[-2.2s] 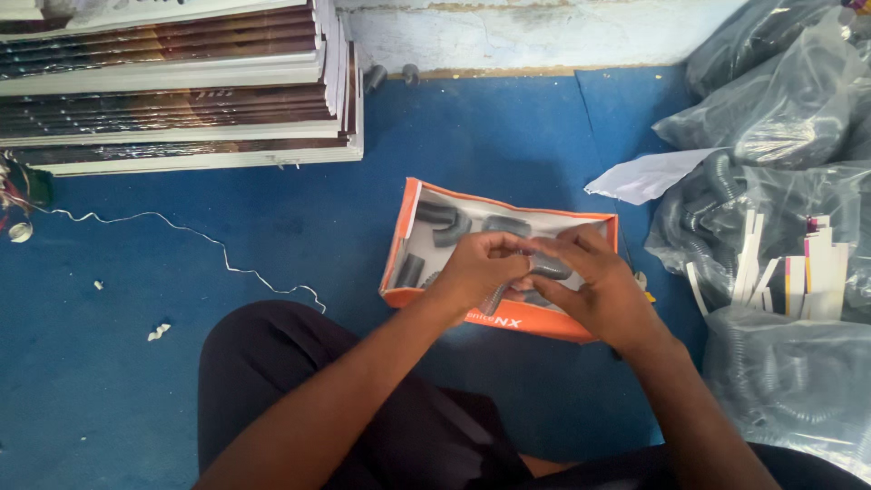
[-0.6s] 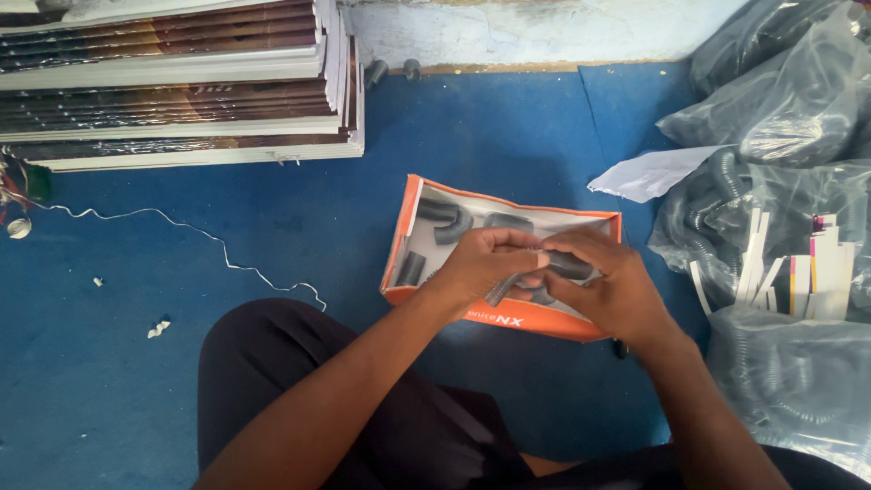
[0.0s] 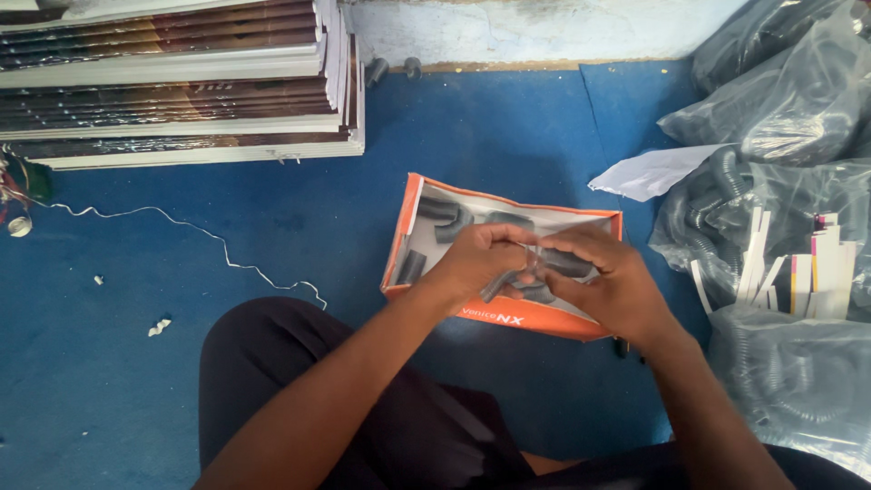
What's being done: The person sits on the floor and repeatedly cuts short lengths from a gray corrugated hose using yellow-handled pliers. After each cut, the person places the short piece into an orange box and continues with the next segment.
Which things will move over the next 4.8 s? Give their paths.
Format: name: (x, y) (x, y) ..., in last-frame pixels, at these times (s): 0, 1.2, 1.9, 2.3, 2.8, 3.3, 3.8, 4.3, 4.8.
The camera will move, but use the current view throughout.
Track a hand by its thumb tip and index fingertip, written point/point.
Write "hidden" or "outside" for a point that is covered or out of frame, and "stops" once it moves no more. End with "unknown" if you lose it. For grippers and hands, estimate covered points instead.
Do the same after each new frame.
left hand: (533, 255)/(538, 244) (529, 253)/(533, 239) (541, 250)/(545, 243) (531, 251)/(543, 233) (542, 259)/(544, 242) (536, 250)/(551, 231) (535, 264)/(541, 246) (542, 253)/(544, 251) (540, 250)/(549, 254)
right hand: (544, 281)/(541, 241) (548, 275)/(546, 242) (549, 274)/(547, 238) (556, 272)/(550, 239) (543, 279)/(538, 245) (565, 267)/(557, 239) (542, 284)/(536, 248) (556, 262)/(560, 236) (558, 258)/(565, 216)

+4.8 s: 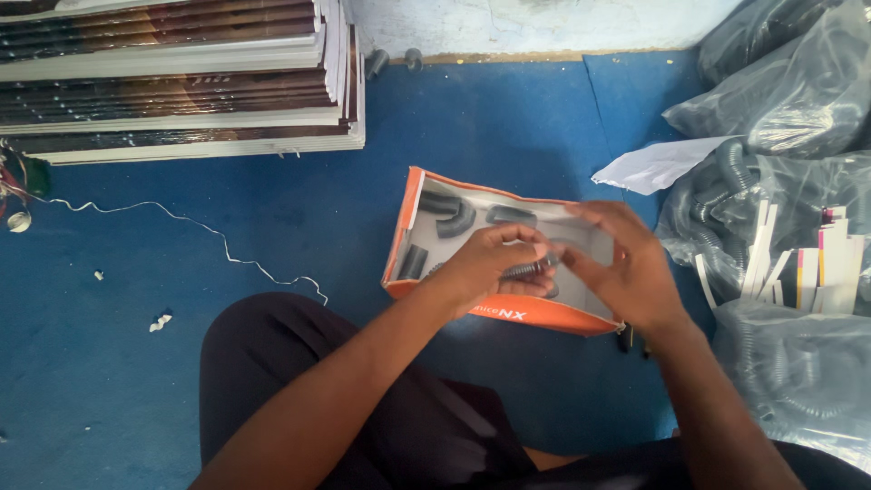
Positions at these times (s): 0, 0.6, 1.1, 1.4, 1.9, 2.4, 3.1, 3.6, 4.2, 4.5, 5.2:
short gray corrugated hose piece: (553, 257) (539, 216) (533, 213) (534, 206) (534, 196) (539, 197) (532, 204) (527, 245) (523, 255) (526, 243) (522, 241)
yellow-handled pliers: (631, 340) (637, 291) (647, 285) (665, 252) (567, 265) (555, 267) (547, 267) (623, 240) (648, 249) (641, 266) (644, 273)
left hand: (542, 247)/(551, 251) (518, 216)/(526, 220) (516, 212)/(523, 211) (512, 208)/(519, 208) (511, 209)/(519, 206) (512, 214)/(519, 211) (516, 214)/(515, 218) (521, 246)/(510, 241) (518, 265)/(511, 231) (517, 241)/(508, 235) (436, 110)/(432, 111)
right hand: (560, 255)/(567, 213) (619, 305)/(653, 307) (624, 304)/(645, 319) (667, 256)/(677, 300) (596, 271)/(562, 299) (584, 273)/(553, 295) (552, 280)/(559, 298) (626, 244)/(609, 262) (644, 259)/(653, 290) (624, 268)/(644, 285) (620, 291)/(647, 294)

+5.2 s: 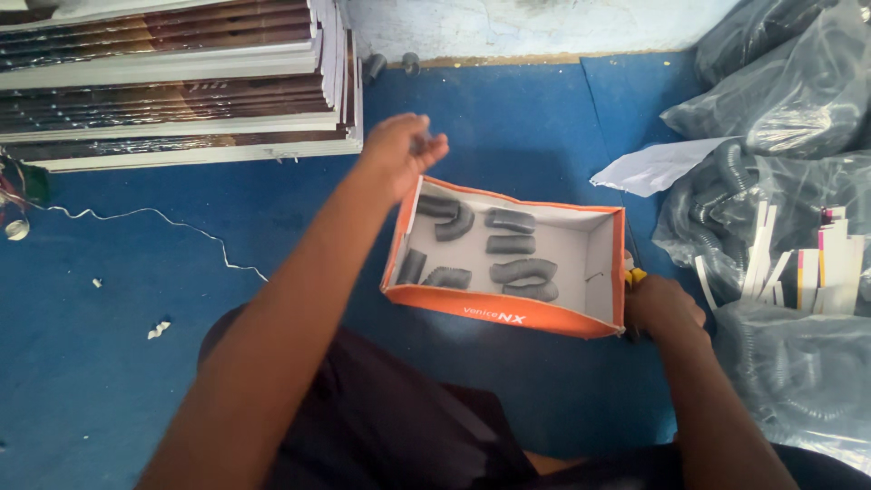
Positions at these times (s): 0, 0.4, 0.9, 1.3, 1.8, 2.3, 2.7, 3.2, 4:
small gray hose offcut: (421, 143) (403, 102) (397, 65) stops
long gray corrugated hose: hidden hidden hidden (725, 218) (812, 118) (769, 77) (638, 206) (600, 279) (614, 320)
left hand: (425, 117)/(422, 118) (383, 67)/(378, 64) (414, 124)/(407, 108) (449, 113)/(439, 87) (513, 122)/(512, 101) (656, 156)/(617, 65) (622, 168)/(640, 129) (580, 271)/(607, 228) (539, 243)/(548, 208)
right hand: (613, 295)/(641, 298) (615, 291)/(639, 297) (709, 198)/(734, 194) (717, 210)/(756, 184) (869, 68)/(854, 79) (831, 44)/(833, 33) (649, 283)/(635, 251) (663, 246)/(656, 256) (827, 176)/(766, 195)

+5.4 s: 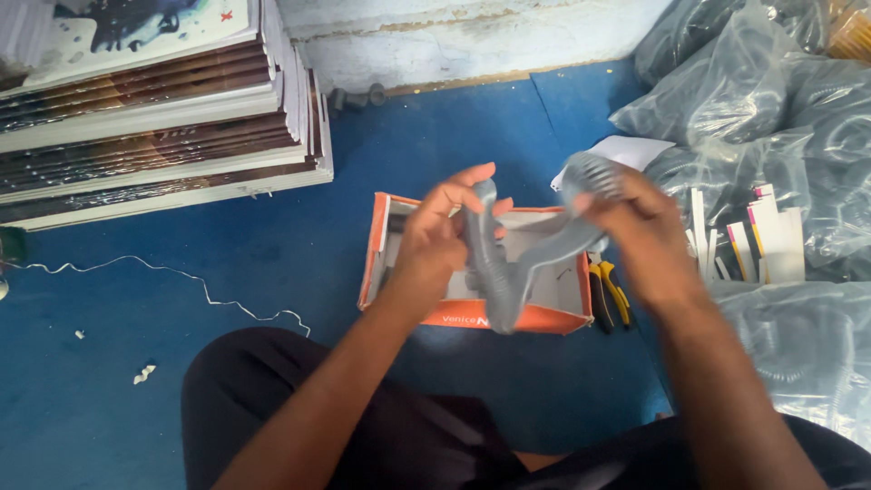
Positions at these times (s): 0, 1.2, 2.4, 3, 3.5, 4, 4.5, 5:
long gray corrugated hose: (510, 293) (467, 321) (467, 329) stops
left hand: (472, 253)/(482, 211) (460, 223)/(466, 195) (510, 265)/(505, 234) (504, 249)/(507, 240) (498, 249)/(501, 241) (502, 254)/(499, 249) (510, 248)/(511, 250) (501, 247)/(508, 245)
right hand: (587, 201)/(577, 182) (508, 290)/(508, 235) (527, 259)/(514, 249) (535, 244)/(523, 246) (531, 246)/(521, 251) (515, 275)/(516, 220) (523, 263)/(519, 238) (522, 265)/(518, 237)

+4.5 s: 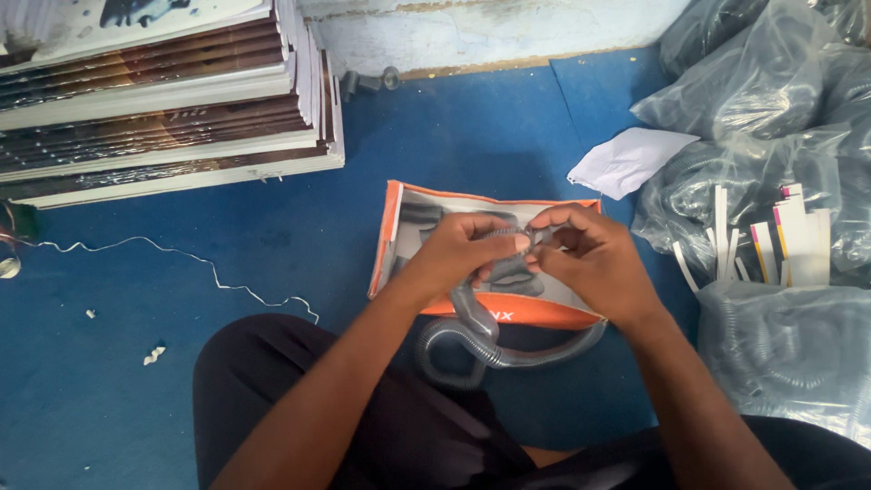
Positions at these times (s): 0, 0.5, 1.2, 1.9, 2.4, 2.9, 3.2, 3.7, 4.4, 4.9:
right hand: (535, 256)/(532, 231) (534, 258)/(530, 229) (529, 263)/(525, 233) (527, 263)/(519, 224) (538, 254)/(531, 224) (529, 264)/(519, 228) (521, 266)/(512, 229) (546, 249)/(539, 219) (526, 265)/(518, 228) (544, 253)/(540, 227)

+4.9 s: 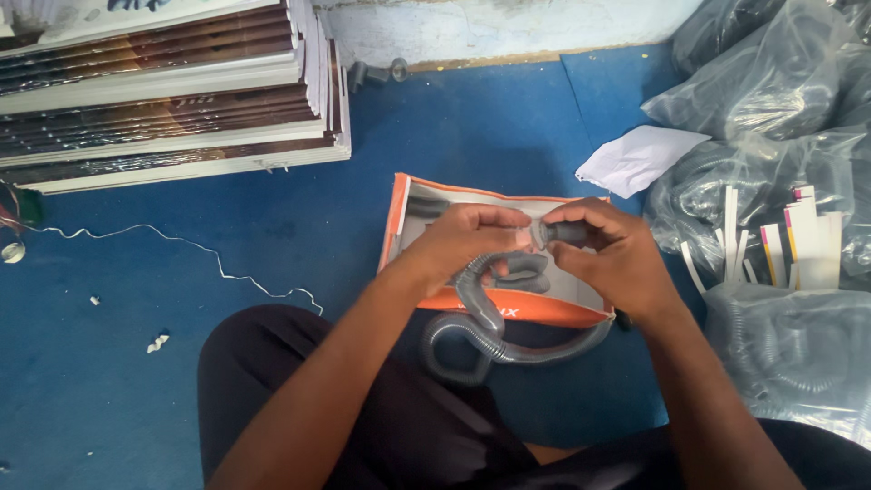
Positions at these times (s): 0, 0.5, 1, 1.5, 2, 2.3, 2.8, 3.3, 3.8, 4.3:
left hand: (522, 236)/(529, 223) (522, 238)/(525, 218) (543, 247)/(542, 239) (530, 244)/(546, 227) (529, 244)/(539, 227) (528, 246)/(536, 227) (524, 244)/(537, 224) (524, 241)/(530, 225) (536, 244)/(536, 230) (522, 240)/(538, 219)
right hand: (552, 250)/(548, 224) (533, 260)/(525, 219) (545, 265)/(545, 234) (553, 258)/(550, 232) (537, 264)/(531, 222) (536, 265)/(530, 229) (555, 252)/(555, 228) (538, 263)/(531, 223) (537, 259)/(538, 228) (548, 252)/(544, 228)

